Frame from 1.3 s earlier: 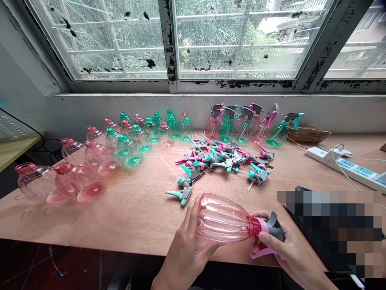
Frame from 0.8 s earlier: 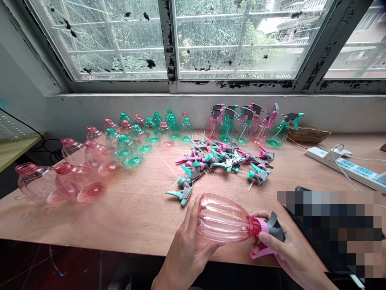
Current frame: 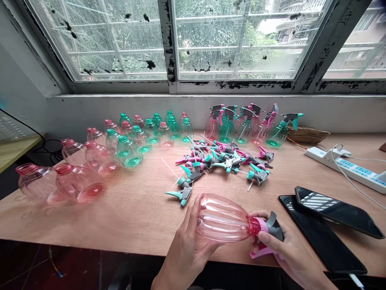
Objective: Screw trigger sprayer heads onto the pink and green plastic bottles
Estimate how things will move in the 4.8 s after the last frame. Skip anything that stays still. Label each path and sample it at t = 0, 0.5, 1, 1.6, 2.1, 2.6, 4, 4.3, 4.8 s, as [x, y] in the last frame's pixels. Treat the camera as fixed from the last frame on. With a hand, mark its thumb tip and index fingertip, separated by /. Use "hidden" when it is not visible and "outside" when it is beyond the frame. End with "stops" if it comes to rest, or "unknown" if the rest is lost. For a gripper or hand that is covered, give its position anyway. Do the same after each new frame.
left hand: [218, 237]/[201, 195] [219, 237]/[201, 195] [219, 237]/[201, 194] [220, 239]/[201, 195] [219, 238]/[202, 195] [219, 238]/[202, 195] [220, 234]/[203, 193] [214, 233]/[202, 196] [225, 247]/[199, 195]

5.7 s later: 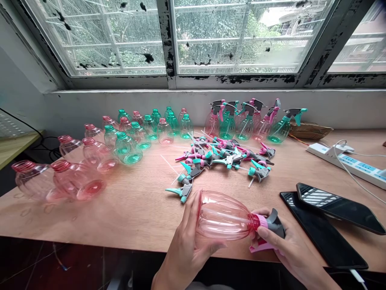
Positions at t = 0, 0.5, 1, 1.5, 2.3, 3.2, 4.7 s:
left hand: [224, 241]/[201, 191] [219, 233]/[202, 192] [225, 240]/[201, 191] stops

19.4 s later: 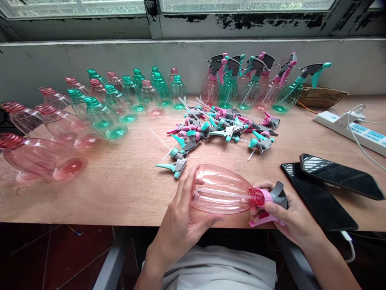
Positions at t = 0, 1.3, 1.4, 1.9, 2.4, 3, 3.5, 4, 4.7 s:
left hand: [221, 214]/[199, 166] [223, 217]/[199, 165] [223, 217]/[199, 165] [223, 217]/[199, 166] [223, 218]/[198, 166] [215, 209]/[198, 167] [206, 208]/[196, 167] [213, 209]/[197, 166] [214, 211]/[199, 167]

